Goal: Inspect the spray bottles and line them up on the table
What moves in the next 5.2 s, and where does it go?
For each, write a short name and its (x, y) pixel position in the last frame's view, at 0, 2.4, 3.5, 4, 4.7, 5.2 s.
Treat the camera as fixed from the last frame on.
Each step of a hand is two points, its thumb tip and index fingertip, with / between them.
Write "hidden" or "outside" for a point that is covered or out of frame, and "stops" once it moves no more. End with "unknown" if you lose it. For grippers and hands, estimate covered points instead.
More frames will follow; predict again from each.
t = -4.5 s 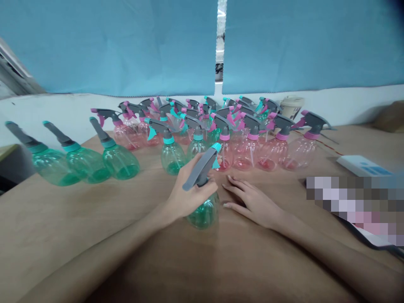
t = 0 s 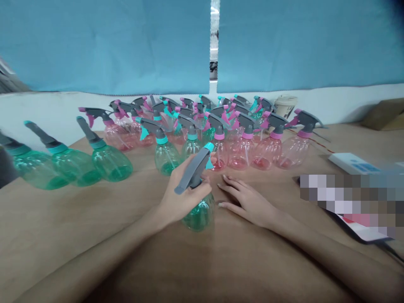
green spray bottle with grey trigger: hidden (197, 200) (197, 201) (187, 206) (173, 214) (126, 215)

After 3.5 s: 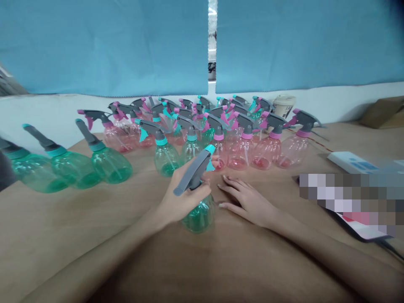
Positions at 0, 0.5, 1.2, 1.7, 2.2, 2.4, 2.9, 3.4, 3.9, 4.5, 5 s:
green spray bottle with grey trigger: (198, 202) (189, 206) (177, 212) (135, 212) (126, 193) (128, 181) (138, 166) (139, 161) (138, 157) stops
green spray bottle with grey trigger: (165, 154) (165, 154) (165, 154) (165, 154) (165, 154) (165, 154) (165, 154) (165, 154) (165, 154) (164, 158) (166, 186)
right hand: (222, 208)/(220, 187) (222, 208)/(220, 186) (213, 212)/(211, 194) (139, 242)/(152, 196) (118, 212)/(134, 178) (126, 195)/(136, 172) (137, 177)/(144, 155) (142, 174)/(145, 152) (166, 162)/(170, 154) (155, 162)/(168, 145) (154, 189)/(173, 170)

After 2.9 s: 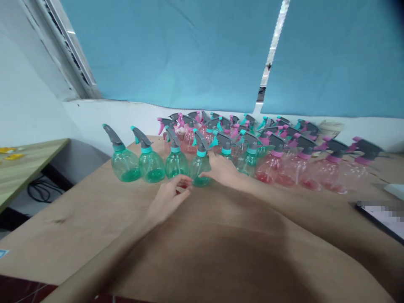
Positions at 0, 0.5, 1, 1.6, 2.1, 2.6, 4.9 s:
green spray bottle with grey trigger: (226, 158) (226, 158) (226, 158) (223, 161) (240, 186) (267, 207) (287, 198)
left hand: (190, 187)/(192, 184) (195, 190)/(196, 189) (209, 190)/(209, 188) (233, 192)/(232, 188) (246, 178)/(222, 154) (275, 183)/(270, 171) (296, 180)/(295, 171)
right hand: (201, 175)/(206, 156) (203, 173)/(206, 154) (233, 165)/(234, 158) (218, 164)/(226, 150) (231, 187)/(240, 173) (266, 239)/(264, 197) (287, 212)/(273, 193)

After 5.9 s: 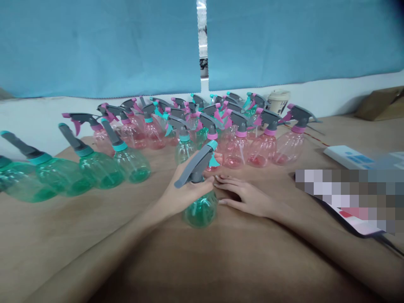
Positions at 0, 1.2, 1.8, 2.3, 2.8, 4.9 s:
left hand: (213, 179)/(216, 161) (208, 180)/(216, 163) (207, 179)/(207, 175) unknown

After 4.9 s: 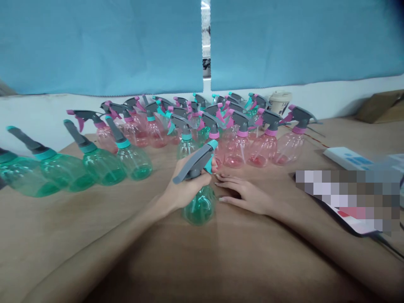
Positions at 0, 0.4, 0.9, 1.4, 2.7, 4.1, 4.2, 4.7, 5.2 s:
green spray bottle with grey trigger: hidden (200, 192) (200, 190) (200, 191) (197, 192) (199, 190) (199, 190) (199, 192) (191, 194)

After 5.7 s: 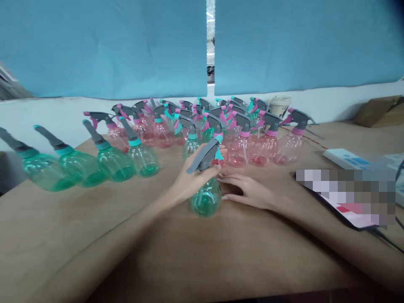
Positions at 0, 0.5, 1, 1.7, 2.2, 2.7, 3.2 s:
green spray bottle with grey trigger: (191, 187) (183, 188) (163, 177) (167, 157) stops
right hand: (225, 200)/(217, 180) (191, 214)/(195, 176) (166, 185)/(172, 166) (168, 163)/(173, 151) (169, 160)/(173, 146) (188, 150)/(200, 139) (185, 154)/(199, 145)

